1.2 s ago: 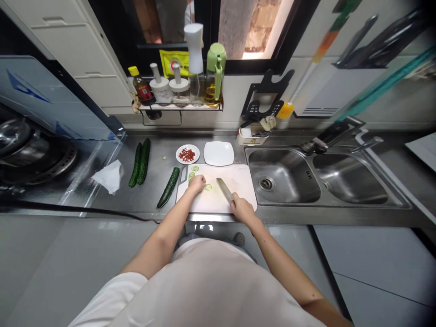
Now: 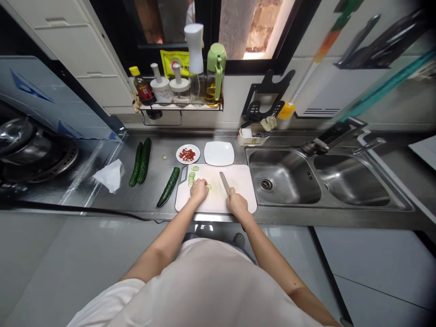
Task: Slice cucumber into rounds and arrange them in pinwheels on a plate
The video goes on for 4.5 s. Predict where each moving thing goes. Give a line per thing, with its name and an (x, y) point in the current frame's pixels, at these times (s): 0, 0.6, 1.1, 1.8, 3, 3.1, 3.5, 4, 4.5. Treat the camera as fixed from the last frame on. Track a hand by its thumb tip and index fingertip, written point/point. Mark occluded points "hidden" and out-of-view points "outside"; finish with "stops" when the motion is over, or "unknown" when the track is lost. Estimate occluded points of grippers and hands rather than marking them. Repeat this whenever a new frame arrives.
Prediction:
round cucumber slice: (208, 187) (209, 187) (193, 186) (192, 184) hidden hidden hidden hidden hidden
round cucumber slice: (196, 168) (196, 168) (196, 168) (196, 168) (197, 168) (198, 168) (208, 186) stops
left hand: (206, 187)/(206, 184) (208, 188)/(210, 187) (192, 187)/(192, 186) (188, 185)/(188, 182) (195, 169)/(196, 166) (197, 169)/(197, 167) (207, 186)/(207, 183) (205, 185)/(208, 184) (204, 181)/(209, 181)

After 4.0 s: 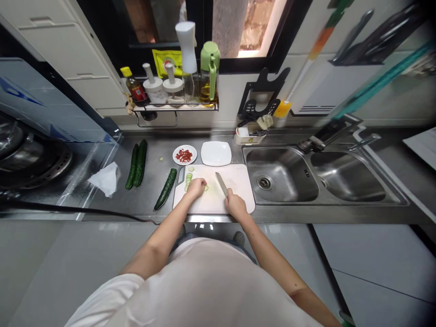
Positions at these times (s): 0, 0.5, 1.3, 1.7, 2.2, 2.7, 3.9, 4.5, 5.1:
kitchen knife with black handle: (223, 185) (223, 186) (221, 197) (222, 196) (220, 197) (217, 200) (214, 197) stops
right hand: (229, 198)/(228, 194) (229, 198)/(228, 194) (231, 209)/(228, 205) (232, 209)/(230, 205) (230, 208)/(227, 205) (227, 211)/(224, 209) (223, 207)/(219, 204) stops

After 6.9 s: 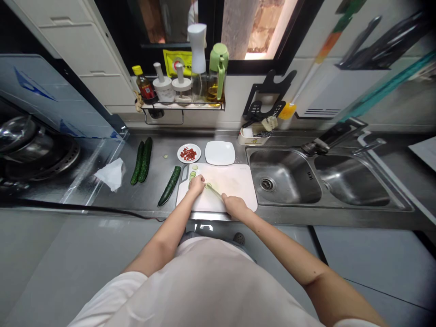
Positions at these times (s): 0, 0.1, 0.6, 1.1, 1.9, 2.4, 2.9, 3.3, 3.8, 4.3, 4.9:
kitchen knife with black handle: (217, 192) (218, 193) (221, 198) (235, 188) stops
round cucumber slice: (208, 185) (208, 185) (208, 185) (209, 185) (195, 186) stops
left hand: (204, 184)/(204, 181) (204, 184)/(204, 181) (206, 184)/(205, 181) (208, 184)/(207, 182) (198, 189)/(197, 188) (189, 188)/(189, 187) (191, 184)/(191, 183) (195, 168)/(191, 166) (195, 167)/(199, 166) stops
right hand: (228, 203)/(224, 199) (230, 203)/(225, 200) (234, 210)/(230, 205) (240, 198)/(240, 193) stops

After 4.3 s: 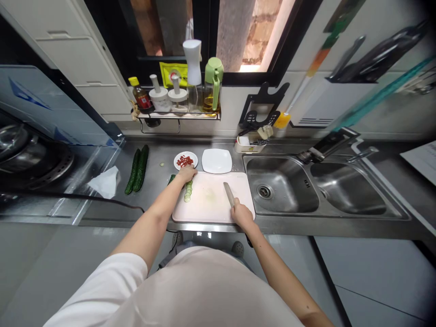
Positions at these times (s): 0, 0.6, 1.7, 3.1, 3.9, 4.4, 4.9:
kitchen knife with black handle: (230, 195) (230, 195) (228, 195) (214, 206) (213, 204) stops
round cucumber slice: hidden (193, 175) (206, 194) stops
left hand: (192, 176)/(194, 176) (191, 177)/(193, 176) (205, 194)/(204, 195) (200, 192)/(199, 193) stops
right hand: (235, 207)/(234, 204) (235, 208)/(234, 203) (234, 207)/(233, 202) (225, 217)/(221, 213) (224, 216)/(219, 212) stops

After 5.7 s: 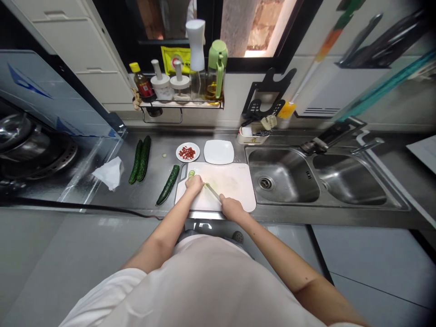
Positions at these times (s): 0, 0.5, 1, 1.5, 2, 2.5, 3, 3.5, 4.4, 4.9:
kitchen knife with black handle: (215, 193) (214, 192) (214, 192) (218, 197) (221, 199) (237, 188) (242, 182) (242, 180) stops
round cucumber slice: (206, 185) (206, 185) (206, 185) (206, 185) (208, 185) (207, 184) (195, 189) (190, 189) hidden hidden
right hand: (226, 205)/(221, 200) (225, 203)/(221, 198) (226, 201)/(222, 197) (230, 207)/(225, 202) (230, 210)/(227, 206) (240, 195)/(240, 195) (244, 186)/(245, 187) (244, 185)/(249, 185) (239, 167)/(242, 164) (231, 160)/(233, 160)

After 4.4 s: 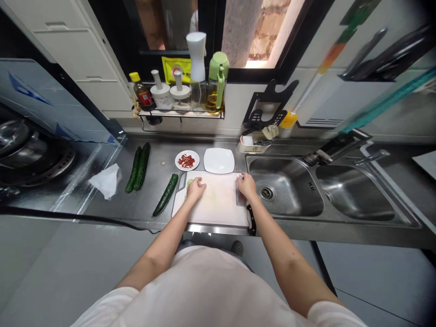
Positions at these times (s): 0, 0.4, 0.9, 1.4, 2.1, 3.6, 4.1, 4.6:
white square plate: (219, 161) (219, 161) (220, 159) (220, 180) (216, 200) stops
left hand: (204, 184)/(201, 179) (210, 172)/(206, 171) (208, 171)/(207, 170) (207, 193)/(203, 192) (203, 212)/(199, 212) (187, 205)/(186, 205) (187, 203)/(184, 200) (187, 202)/(187, 201)
right hand: (239, 177)/(242, 174) (231, 169)/(232, 169) (232, 170)/(232, 166) (235, 194)/(235, 189) (231, 212)/(233, 207) (231, 212)/(233, 204) (234, 210)/(238, 201) (234, 207)/(235, 201)

